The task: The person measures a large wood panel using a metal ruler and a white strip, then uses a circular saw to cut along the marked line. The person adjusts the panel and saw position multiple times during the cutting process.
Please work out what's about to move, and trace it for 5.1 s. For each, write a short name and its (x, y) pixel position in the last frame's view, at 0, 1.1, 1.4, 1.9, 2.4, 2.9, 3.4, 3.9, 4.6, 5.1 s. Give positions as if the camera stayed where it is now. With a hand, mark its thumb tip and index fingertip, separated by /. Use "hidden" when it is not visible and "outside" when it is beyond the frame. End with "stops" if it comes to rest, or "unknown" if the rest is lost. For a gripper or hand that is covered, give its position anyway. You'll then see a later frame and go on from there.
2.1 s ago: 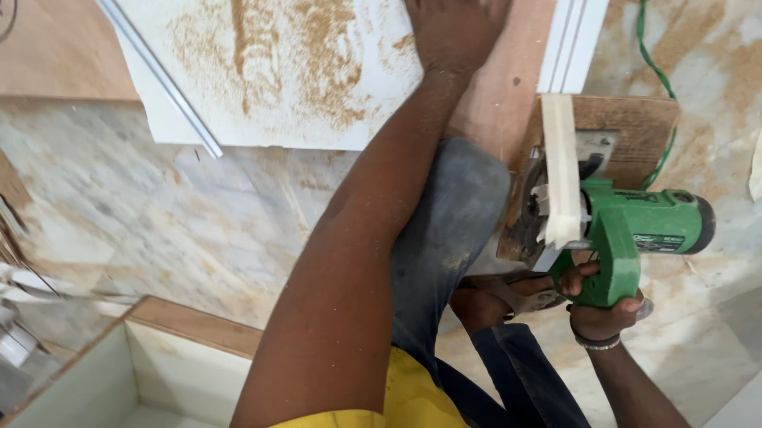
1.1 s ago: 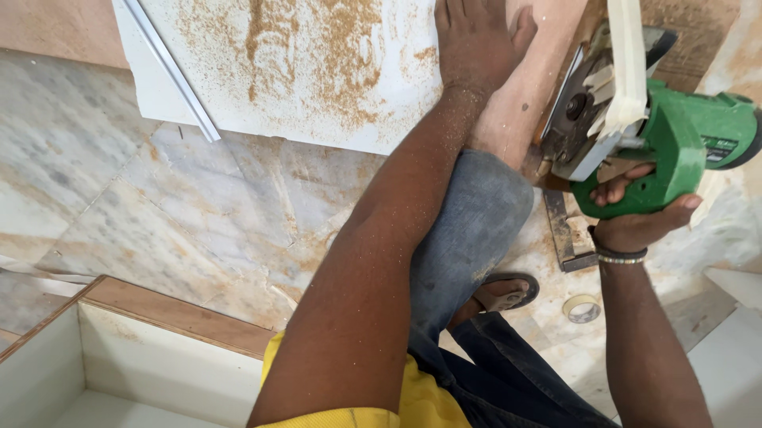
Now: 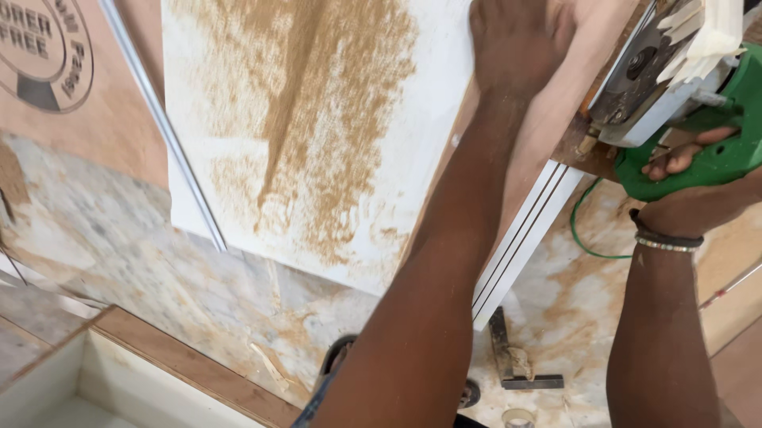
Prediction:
green circular saw: (688, 95) outside outside outside hidden hidden hidden hidden hidden hidden
right hand: outside/(702, 155) outside outside outside unknown

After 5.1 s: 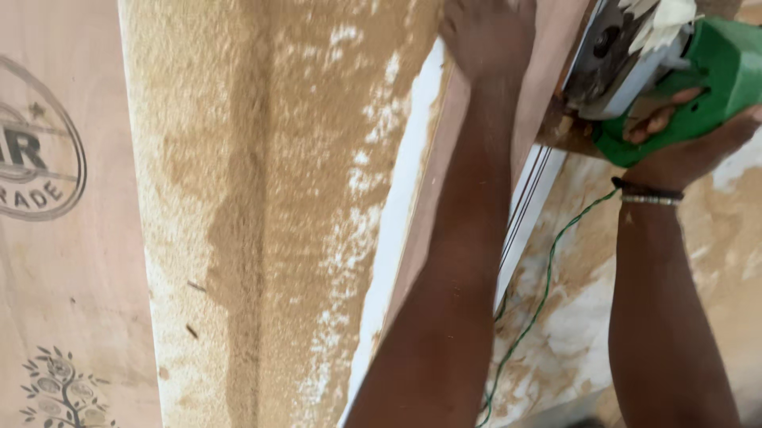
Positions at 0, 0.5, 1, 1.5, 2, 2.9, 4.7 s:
green circular saw: (664, 74) outside (679, 26) (634, 115) (633, 115) (698, 22) outside
right hand: (755, 125)/(674, 109) outside/(714, 39) (760, 118)/(664, 112) (668, 201)/(598, 180) (654, 200)/(589, 175) (741, 109)/(639, 108) outside

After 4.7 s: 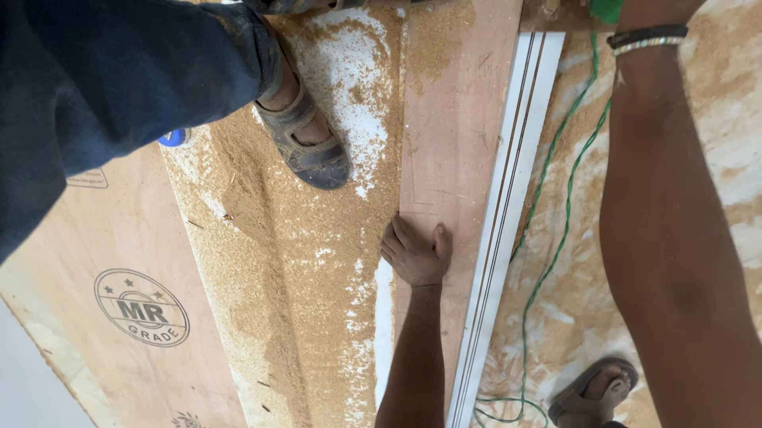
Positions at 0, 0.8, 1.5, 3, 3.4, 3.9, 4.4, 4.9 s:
green circular saw: (589, 12) (739, 85) outside outside outside outside outside outside
left hand: (438, 224)/(394, 215) (436, 223)/(390, 213) outside outside outside outside outside outside
right hand: outside (741, 161)/(715, 160) outside outside outside outside outside outside

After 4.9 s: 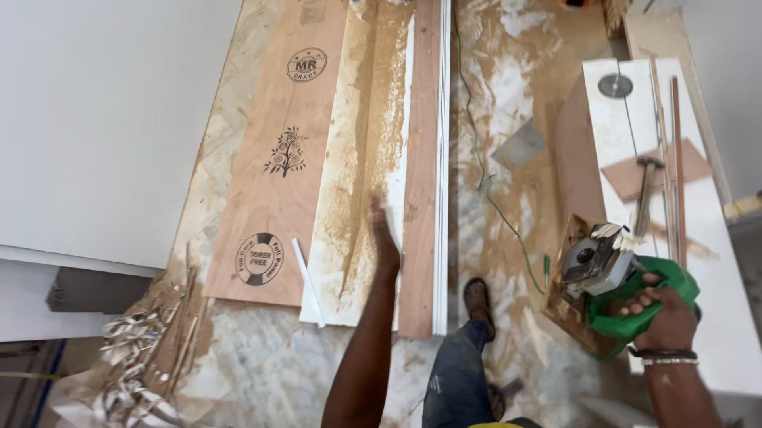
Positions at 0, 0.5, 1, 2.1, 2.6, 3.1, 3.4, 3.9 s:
green circular saw: (613, 285) (543, 343) (467, 358) (467, 366) (467, 369) (469, 379) stops
long brown plywood strip: (421, 155) (421, 155) (421, 155) (410, 321) (410, 294) (411, 269) (409, 266) (409, 280)
left hand: (393, 229)/(400, 206) (365, 353)/(354, 353) (393, 354)/(390, 363) (403, 335)/(401, 343) stops
right hand: (654, 292)/(647, 284) (558, 357)/(558, 346) (469, 382)/(470, 372) (464, 388)/(467, 381) (464, 394)/(466, 380) (463, 404)/(468, 390) stops

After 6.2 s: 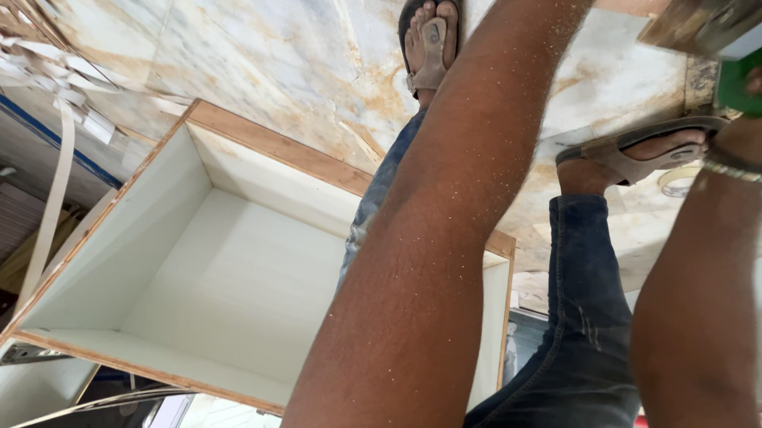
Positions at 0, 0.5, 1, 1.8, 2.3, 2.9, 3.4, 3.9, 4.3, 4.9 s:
green circular saw: (720, 42) outside outside hidden hidden hidden hidden hidden hidden hidden

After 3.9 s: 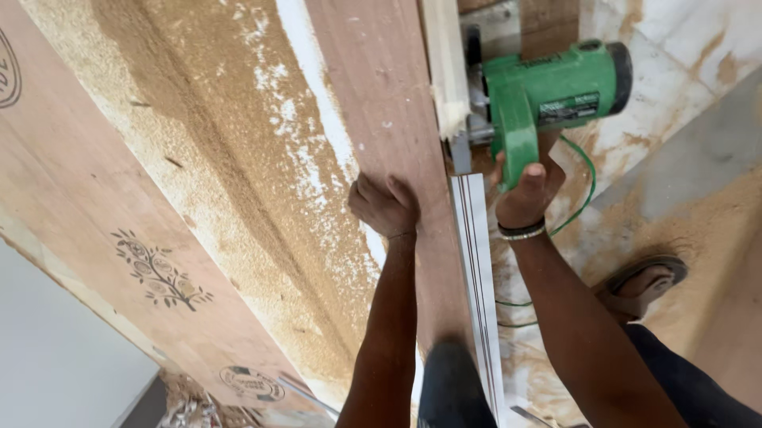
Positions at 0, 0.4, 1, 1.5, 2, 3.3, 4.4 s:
green circular saw: (518, 95) (520, 75) outside outside outside hidden hidden
left hand: (388, 170)/(359, 168) (392, 173)/(363, 169) (387, 143)/(355, 138) outside outside outside outside
right hand: (542, 169)/(504, 156) (554, 147)/(527, 130) outside/(502, 12) outside outside unknown

